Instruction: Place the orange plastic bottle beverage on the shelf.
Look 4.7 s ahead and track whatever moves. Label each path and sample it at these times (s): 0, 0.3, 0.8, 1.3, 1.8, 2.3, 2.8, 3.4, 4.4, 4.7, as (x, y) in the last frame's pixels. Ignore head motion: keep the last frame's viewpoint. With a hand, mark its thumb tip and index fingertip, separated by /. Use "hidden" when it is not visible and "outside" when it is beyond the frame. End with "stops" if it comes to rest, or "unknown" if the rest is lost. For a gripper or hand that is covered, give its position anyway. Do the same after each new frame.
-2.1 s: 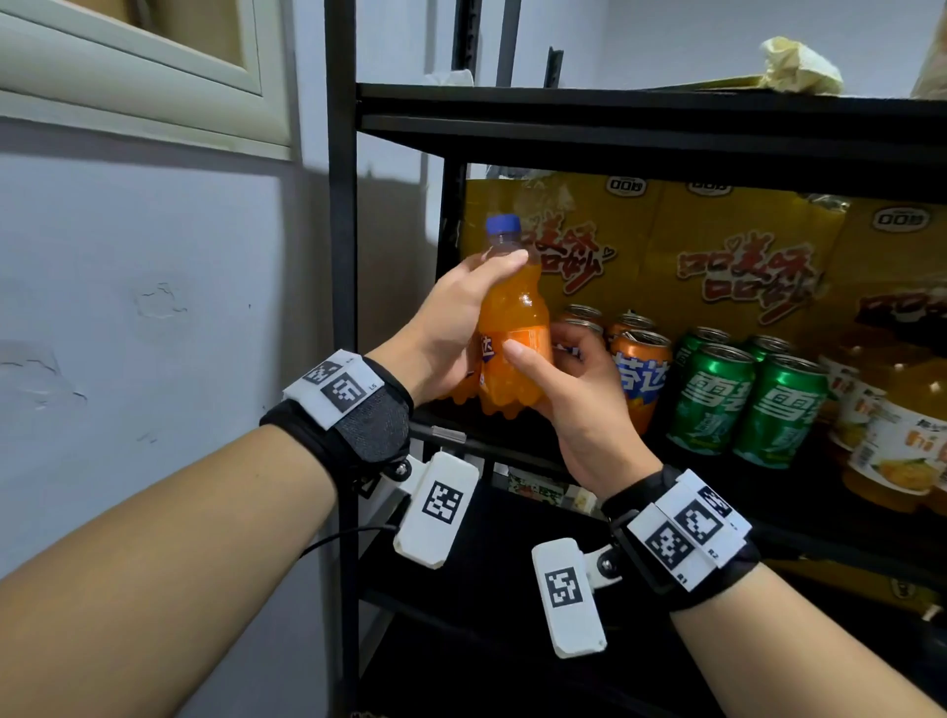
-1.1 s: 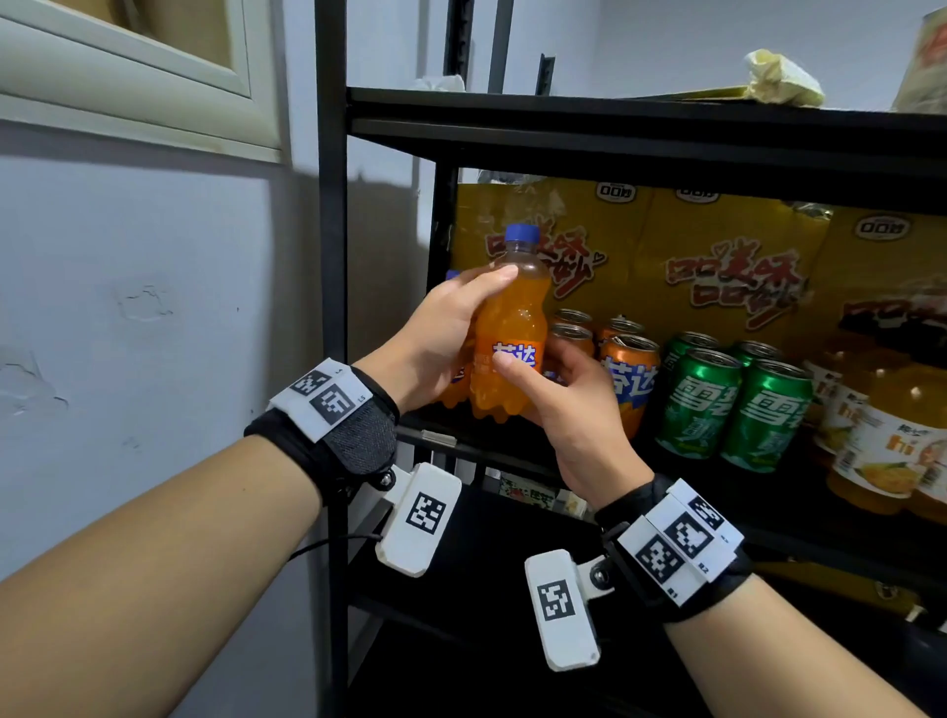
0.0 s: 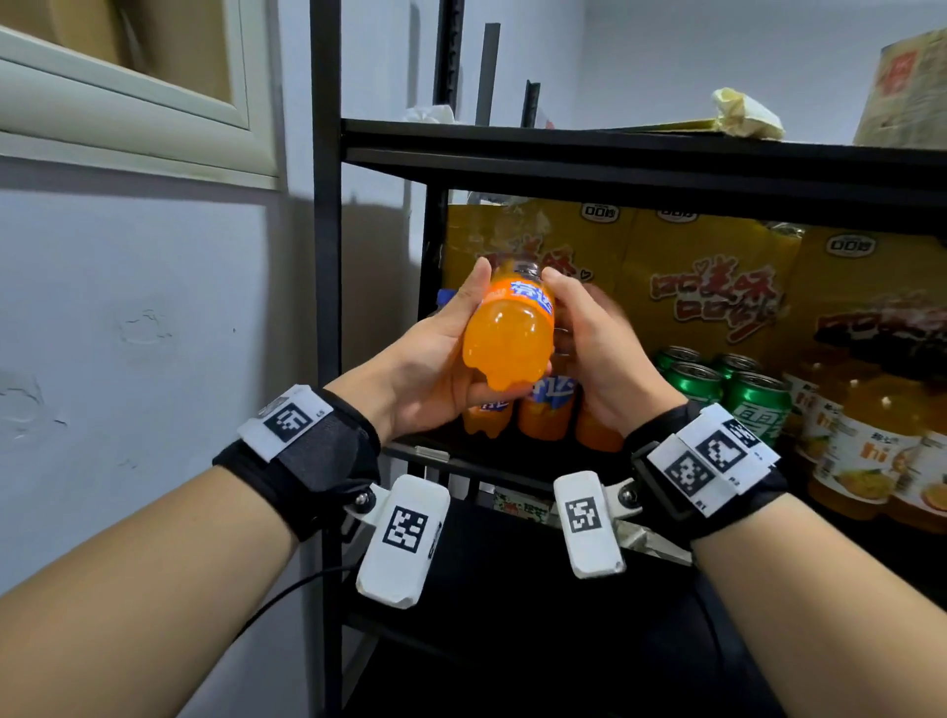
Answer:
orange soda bottle with blue cap: (512, 321) (531, 312) (516, 311) (478, 316) (458, 336) (450, 341) (446, 317) stops
orange soda bottle with blue cap: (445, 306) (445, 306) (445, 306) (434, 332) (425, 353) stops
orange soda bottle with blue cap: (488, 410) (488, 410) (488, 410) (488, 410) (488, 410) (488, 410) (488, 410) (457, 356) (469, 357) (469, 357)
orange soda bottle with blue cap: hidden hidden hidden hidden hidden hidden hidden (502, 364) (497, 334) (491, 326)
left hand: (490, 266)/(534, 322) (510, 238)/(553, 311) (520, 369)/(516, 303) (497, 363)/(476, 306) (437, 361)/(412, 323) (426, 357)/(410, 325) (436, 336)/(405, 305) (424, 308)/(436, 316) (422, 304)/(431, 317) (417, 322)/(396, 317)
right hand: (543, 269)/(525, 298) (549, 270)/(519, 311) (499, 333)/(519, 280) (455, 336)/(496, 279) (441, 296)/(436, 271) (445, 300)/(443, 280) (446, 274)/(443, 257) (439, 313)/(464, 314) (474, 286)/(479, 279) (495, 297)/(500, 288)

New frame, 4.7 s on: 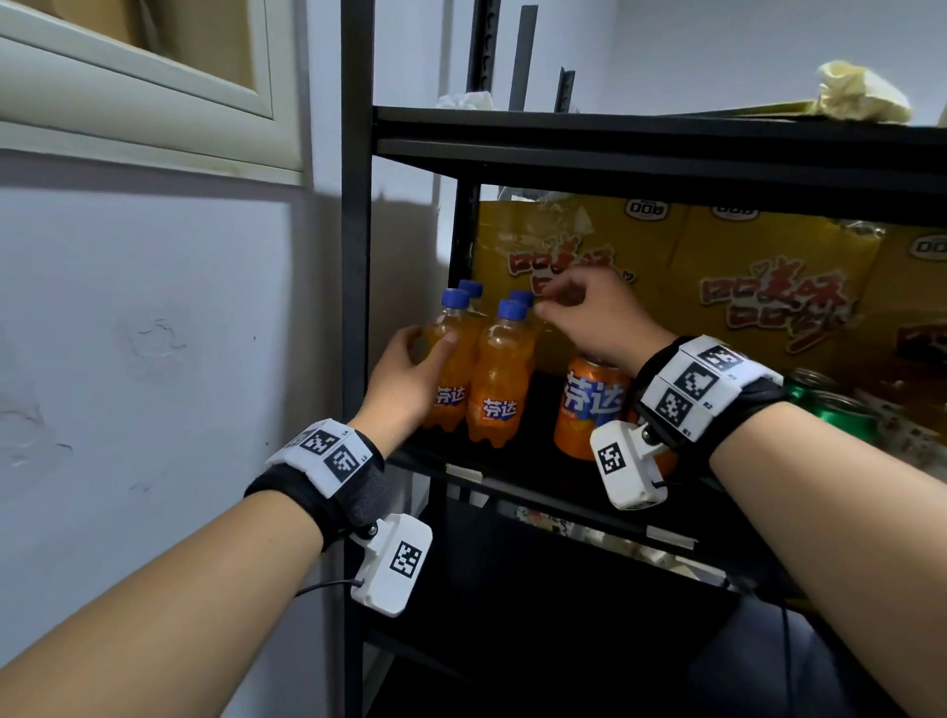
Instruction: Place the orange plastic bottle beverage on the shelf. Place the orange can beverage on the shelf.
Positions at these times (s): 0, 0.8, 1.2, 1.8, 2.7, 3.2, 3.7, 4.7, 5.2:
orange Fanta can: (590, 407) (590, 407) (603, 405) (617, 430) (652, 447) (667, 443) (665, 441) (650, 449) (652, 443)
left hand: (449, 329)/(425, 322) (572, 462)/(556, 421) (616, 421)/(571, 380) (613, 420)/(595, 405) (628, 426)/(603, 414) (635, 417)/(619, 417) (653, 431)/(614, 408) (636, 429)/(613, 414) (649, 433)/(592, 404)
right hand: (534, 303)/(538, 293) (617, 458)/(619, 442) (632, 464)/(630, 448) (622, 450)/(624, 411) (658, 419)/(623, 427) (694, 405)/(641, 390) (666, 409)/(653, 383) (645, 412)/(635, 389) (650, 422)/(612, 399)

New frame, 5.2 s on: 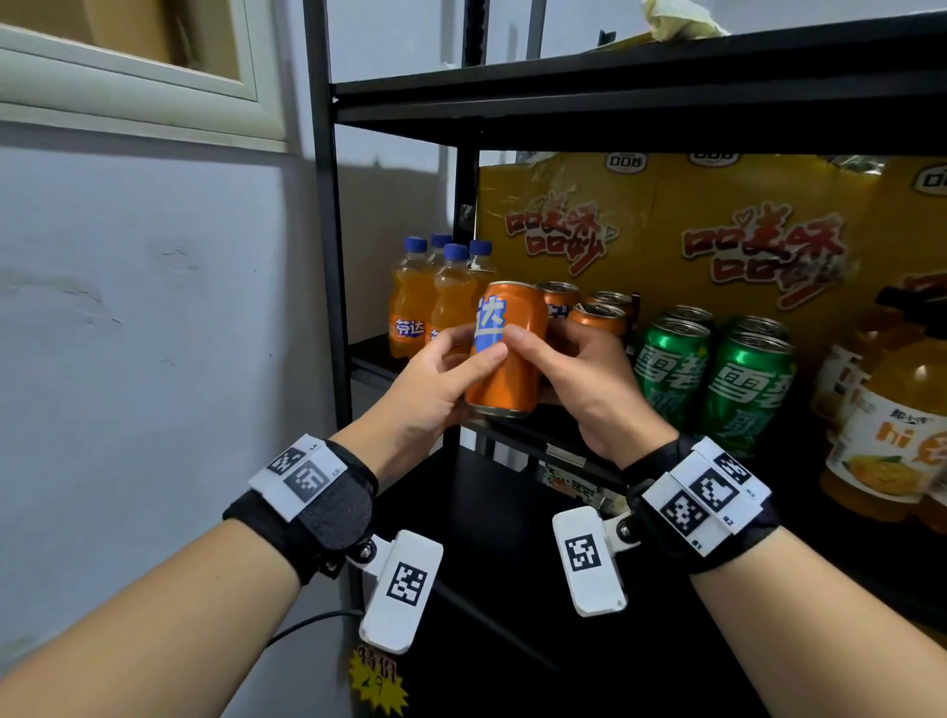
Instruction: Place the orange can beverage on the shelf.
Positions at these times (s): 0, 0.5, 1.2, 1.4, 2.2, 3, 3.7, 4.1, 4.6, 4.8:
orange Fanta can: (506, 349) (497, 351) (505, 352) (508, 354) (502, 334) (513, 345) (519, 333) (512, 337) stops
orange Fanta can: (598, 324) (598, 324) (598, 324) (598, 324) (598, 324) (598, 324) (581, 355) (551, 333) (507, 330) (502, 331)
left hand: (500, 339)/(492, 327) (479, 318)/(499, 352) (514, 342)/(491, 340) (510, 387)/(494, 323) (514, 381)/(492, 318) (522, 358)/(498, 290) (525, 339)/(493, 275) (545, 333)/(537, 282) (524, 348)/(512, 298) (516, 373)/(500, 297)
right hand: (501, 329)/(514, 325) (514, 308)/(505, 362) (546, 291)/(514, 344) (490, 362)/(508, 320) (491, 364)/(521, 292) (511, 336)/(540, 294) (560, 327)/(599, 291) (544, 291)/(581, 243) (487, 319)/(517, 304) (480, 359)/(525, 297)

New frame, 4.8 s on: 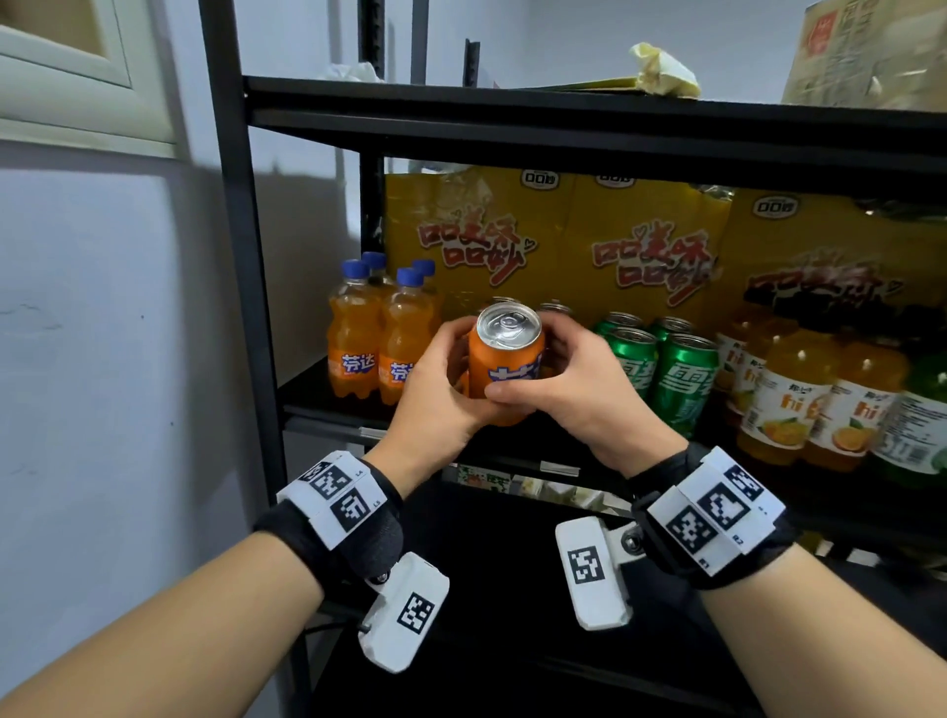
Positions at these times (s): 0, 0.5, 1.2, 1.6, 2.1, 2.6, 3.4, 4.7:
orange Fanta can: (506, 363) (518, 425) (496, 558) (488, 578) stops
orange Fanta can: (555, 309) (555, 309) (555, 309) (555, 309) (555, 309) (555, 309) (538, 352) (548, 348)
left hand: (530, 405)/(491, 326) (498, 488)/(497, 391) (459, 451)/(460, 425) (461, 450)/(461, 423) (460, 450)/(459, 424) (474, 427)/(462, 408) (510, 338)/(514, 303) (579, 355)/(555, 321)
right hand: (487, 394)/(511, 323) (500, 438)/(526, 379) (477, 566)/(501, 513) (469, 589)/(494, 543) (483, 558)/(513, 515) (509, 506)/(511, 484) (511, 311)/(510, 284) (544, 318)/(567, 266)

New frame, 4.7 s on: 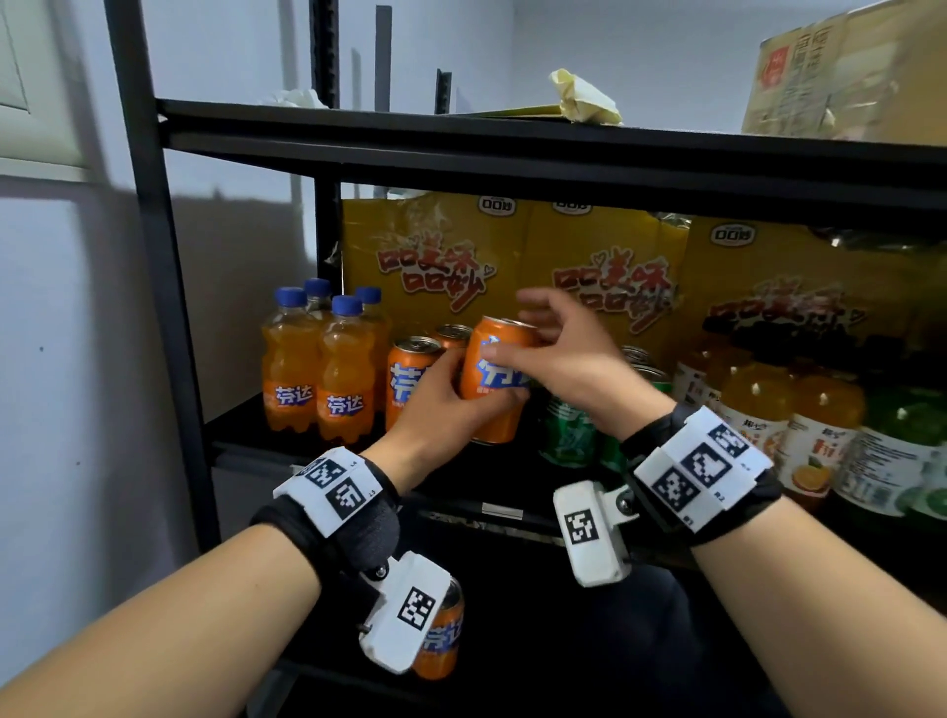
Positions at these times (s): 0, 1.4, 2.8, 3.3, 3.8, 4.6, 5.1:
orange Fanta can: (497, 379) (482, 412) (484, 402) (490, 404) (482, 402) stops
left hand: (520, 389)/(498, 352) (489, 412)/(476, 383) (463, 392)/(464, 371) (467, 391)/(473, 385) (455, 393)/(462, 385) (456, 397)/(463, 368) (474, 400)/(479, 385)
right hand: (481, 350)/(510, 295) (496, 412)/(503, 393) (495, 424)/(509, 392) (478, 439)/(500, 387) (489, 427)/(503, 402) (493, 421)/(504, 401) (487, 439)/(508, 390)

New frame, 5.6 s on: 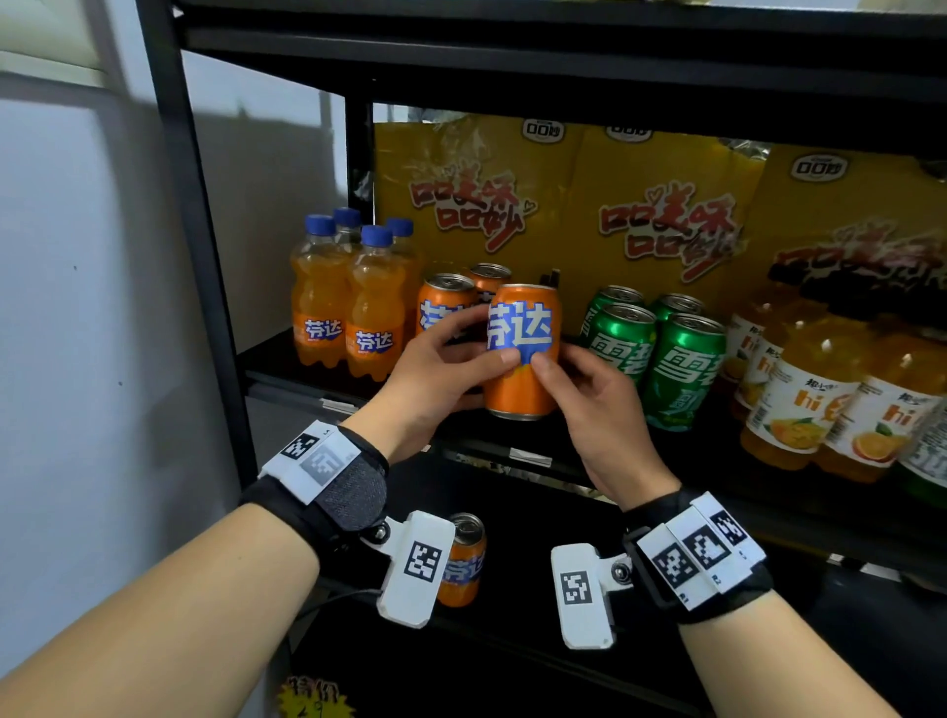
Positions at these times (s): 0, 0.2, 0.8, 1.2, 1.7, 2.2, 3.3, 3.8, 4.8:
orange Fanta can: (522, 351) (521, 351) (525, 355) (522, 352) (550, 319) (547, 329) (507, 348) stops
orange Fanta can: (490, 280) (490, 280) (490, 280) (490, 280) (490, 280) (490, 280) (490, 280) (518, 265) (579, 233)
left hand: (514, 349)/(499, 308) (523, 347)/(524, 329) (508, 294)/(530, 347) (509, 294)/(528, 346) (547, 371)/(530, 285) (543, 373)/(539, 291) (523, 357)/(502, 275) (520, 340)/(493, 297) (535, 280)/(498, 276)
right hand: (539, 354)/(532, 341) (536, 356)/(545, 334) (563, 309)/(531, 343) (552, 313)/(522, 351) (515, 351)/(549, 290) (512, 376)/(561, 276) (512, 266)/(519, 291) (473, 281)/(475, 287) (572, 162)/(594, 160)

